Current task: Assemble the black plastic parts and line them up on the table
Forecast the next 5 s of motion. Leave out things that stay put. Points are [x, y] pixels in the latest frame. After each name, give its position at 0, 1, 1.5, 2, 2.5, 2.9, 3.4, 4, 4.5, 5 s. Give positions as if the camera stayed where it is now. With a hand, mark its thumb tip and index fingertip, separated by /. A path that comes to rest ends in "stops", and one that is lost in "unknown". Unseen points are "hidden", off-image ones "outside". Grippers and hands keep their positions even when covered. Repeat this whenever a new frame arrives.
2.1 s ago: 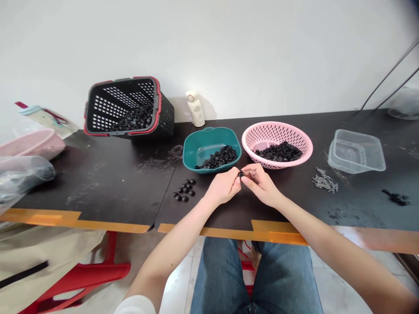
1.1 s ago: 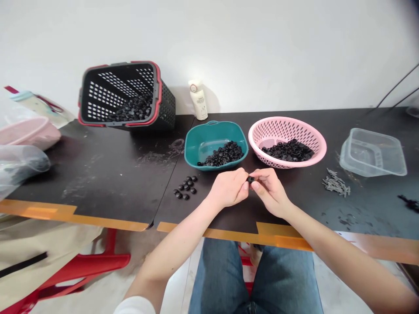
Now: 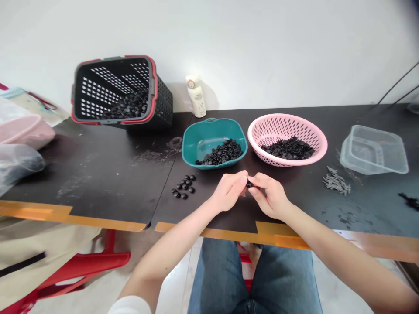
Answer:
left hand: [247, 177]/[244, 193] [253, 187]/[247, 189] [249, 170]/[245, 183] [246, 173]/[245, 185] [248, 180]/[249, 185] [250, 185]/[248, 184] [249, 185]/[250, 184] [245, 173]/[245, 187] [247, 172]/[244, 188] [245, 179]/[243, 189]
right hand: [251, 191]/[243, 182] [255, 188]/[249, 180] [251, 185]/[247, 176] [251, 183]/[249, 179] [251, 188]/[251, 177] [253, 190]/[254, 178] [253, 191]/[252, 180] [250, 189]/[249, 183] [249, 186]/[249, 180] [250, 190]/[251, 184]

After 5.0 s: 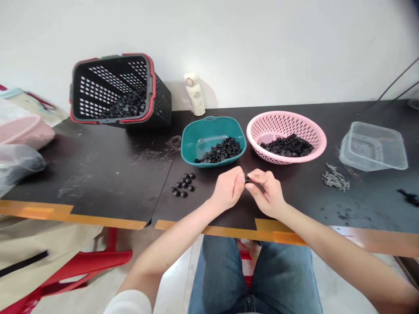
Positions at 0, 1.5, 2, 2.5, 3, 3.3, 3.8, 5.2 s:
round black plastic assembly: [247, 179] [251, 178] [250, 179] [247, 176] [242, 181] [240, 183] [236, 186] hidden
left hand: [244, 177]/[242, 186] [253, 184]/[249, 185] [248, 185]/[248, 185] [251, 181]/[249, 183] [256, 179]/[248, 192] [253, 177]/[248, 189] [240, 188]/[236, 185] [171, 151]/[166, 146]
right hand: [249, 187]/[250, 181] [251, 186]/[254, 184] [253, 187]/[253, 179] [257, 178]/[246, 174] [241, 179]/[252, 188] [241, 179]/[248, 188] [245, 172]/[248, 185] [237, 182]/[237, 182]

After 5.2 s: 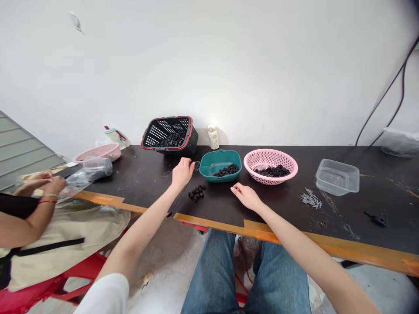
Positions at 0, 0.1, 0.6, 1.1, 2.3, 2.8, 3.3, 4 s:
small black plastic insert: hidden hidden hidden [264, 163] hidden [244, 185] [246, 185] hidden
left hand: [195, 165]/[192, 163] [206, 162]/[206, 159] [225, 169]/[224, 167] [245, 175]/[244, 173] [249, 193]/[243, 200] [246, 189]/[245, 186] [247, 188]/[247, 186] [242, 187]/[244, 197]
right hand: [232, 189]/[233, 192] [232, 189]/[233, 193] [232, 191]/[233, 195] [256, 169]/[254, 167] [303, 194]/[303, 195] [248, 183]/[246, 182] [248, 186]/[253, 185] [243, 193]/[243, 186]

